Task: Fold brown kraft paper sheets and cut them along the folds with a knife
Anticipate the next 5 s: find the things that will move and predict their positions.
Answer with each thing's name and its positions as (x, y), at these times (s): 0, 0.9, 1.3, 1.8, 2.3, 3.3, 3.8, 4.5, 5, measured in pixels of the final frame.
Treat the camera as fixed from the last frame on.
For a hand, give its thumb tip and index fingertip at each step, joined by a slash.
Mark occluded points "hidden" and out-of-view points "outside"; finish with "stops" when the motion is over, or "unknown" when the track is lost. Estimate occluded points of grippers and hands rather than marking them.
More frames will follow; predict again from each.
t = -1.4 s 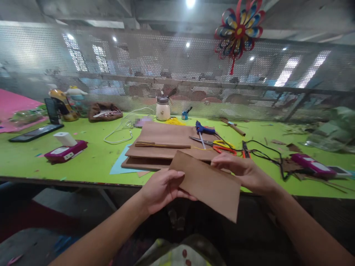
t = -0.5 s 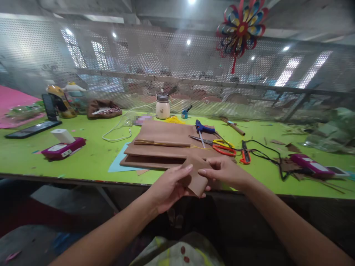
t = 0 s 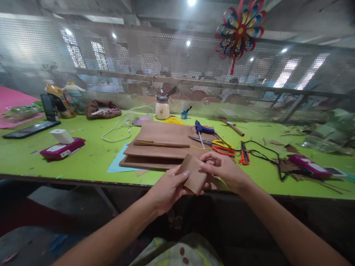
small brown kraft paper piece: (193, 174) (210, 162) (232, 154) (224, 166) (183, 162) (190, 164) hidden hidden hidden
stack of folded brown kraft paper: (165, 148) (171, 149) (174, 150) (176, 145) (176, 144) (177, 144) (176, 147) (180, 141) (179, 138)
large brown kraft paper sheet: (169, 137) (169, 137) (169, 137) (174, 138) (174, 136) (174, 138) (173, 137) (175, 130) (178, 128)
left hand: (194, 173)/(200, 166) (176, 161)/(178, 149) (173, 171)/(183, 158) (166, 154)/(173, 154) (168, 149)/(167, 152) (167, 152)/(169, 154) (166, 156)/(179, 149) (177, 148)/(174, 147) (176, 146)/(172, 147)
right hand: (200, 167)/(203, 166) (219, 160)/(223, 168) (244, 152)/(241, 150) (230, 185)/(223, 184) (193, 167)/(189, 167) (211, 185)/(208, 185) (209, 161)/(208, 165) (214, 142)/(210, 144) (229, 147)/(224, 142)

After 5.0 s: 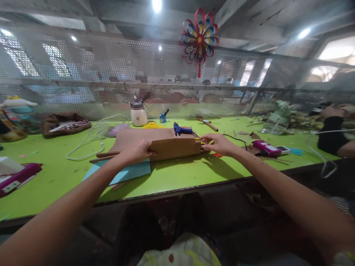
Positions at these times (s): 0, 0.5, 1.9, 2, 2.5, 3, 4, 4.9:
stack of folded brown kraft paper: (156, 145) (154, 152) (163, 149) (162, 149) (163, 147) (154, 151) (159, 143) (159, 153)
large brown kraft paper sheet: (151, 136) (152, 144) (155, 143) (154, 142) (154, 141) (151, 142) (159, 136) (159, 139)
light blue paper sheet: (122, 171) (122, 171) (106, 180) (107, 178) (114, 160) (112, 170) stops
left hand: (154, 153)/(151, 155) (134, 171)/(156, 156) (129, 158)/(135, 158) (130, 158)/(135, 158) (130, 153)/(136, 155) (127, 169)/(138, 160) (132, 152)/(136, 152) (162, 150)/(168, 143)
right hand: (204, 146)/(199, 142) (204, 155)/(200, 154) (142, 183)/(141, 184) (141, 178)/(140, 181) (135, 157)/(139, 161) (197, 159)/(192, 156) (205, 147)/(202, 149) (203, 145)/(202, 143)

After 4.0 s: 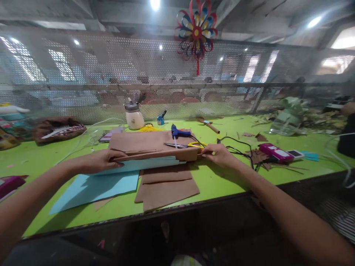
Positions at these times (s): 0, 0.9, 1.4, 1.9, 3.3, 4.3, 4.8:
stack of folded brown kraft paper: (154, 149) (154, 160) (153, 163) (145, 166) (140, 162) stops
large brown kraft paper sheet: (153, 143) (153, 146) (152, 147) (144, 153) (138, 150) stops
blue hot glue gun: (180, 132) (180, 132) (180, 132) (180, 132) (180, 132) (191, 123) (204, 122)
left hand: (121, 163)/(127, 162) (156, 159)/(162, 150) (155, 167)/(155, 164) (124, 177)/(135, 172) (121, 176)/(132, 174) (130, 175)/(148, 169) unknown
right hand: (204, 155)/(201, 156) (202, 152)/(201, 150) (203, 159)/(205, 162) (202, 162)/(199, 161) (186, 143)/(188, 145) (198, 129)/(198, 128) (208, 126)/(210, 124)

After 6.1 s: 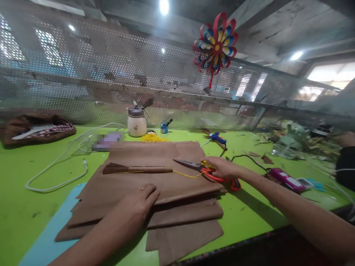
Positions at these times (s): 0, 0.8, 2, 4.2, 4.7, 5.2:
large brown kraft paper sheet: (153, 174) (153, 174) (153, 174) (159, 154) (166, 177) (164, 222)
red and yellow scissors: (203, 168) (249, 176) hidden (263, 196) stops
tied bundle of brown paper strips: (138, 169) (138, 169) (10, 215) hidden hidden hidden
left hand: (144, 201)/(160, 196) (158, 205)/(161, 191) (41, 197)/(33, 205) (118, 109)/(117, 106) (120, 123)/(119, 113) (128, 147)/(128, 142)
right hand: (210, 172)/(201, 161) (249, 174)/(252, 171) (193, 212)/(186, 202) (200, 182)/(196, 183) (253, 253)/(234, 257) outside

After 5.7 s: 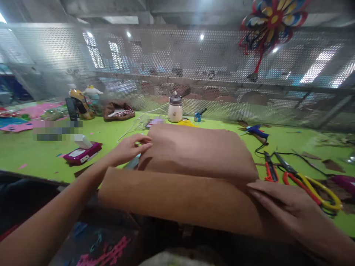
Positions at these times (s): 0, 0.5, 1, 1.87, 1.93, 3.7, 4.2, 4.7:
large brown kraft paper sheet: (189, 176) (180, 146) (190, 137) (193, 135) (194, 139) (197, 152) (176, 160) (201, 140)
left hand: (154, 145)/(155, 142) (161, 114)/(162, 110) (167, 112)/(165, 112) (152, 144)/(164, 144) (157, 152)/(165, 150) unknown
right hand: (254, 195)/(243, 191) (251, 149)/(242, 151) (223, 152)/(216, 155) (230, 149)/(233, 155) (231, 149)/(232, 155) (200, 115)/(203, 121) (209, 148)/(206, 147) (214, 105)/(216, 107)

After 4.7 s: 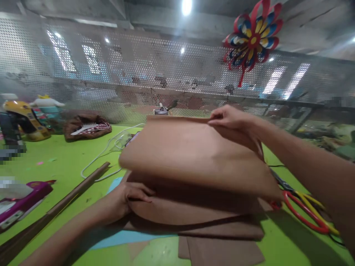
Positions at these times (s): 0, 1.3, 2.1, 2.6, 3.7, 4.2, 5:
large brown kraft paper sheet: (197, 163) (192, 145) (188, 149) (182, 159) (170, 160) (168, 162) (185, 165)
left hand: (145, 202)/(152, 202) (152, 176)/(151, 175) unknown
right hand: (210, 123)/(211, 125) (235, 167)/(227, 169) (238, 174)/(233, 171) (236, 186)/(235, 169) (244, 188)/(236, 182) (243, 186)/(236, 186) (200, 196)/(191, 186)

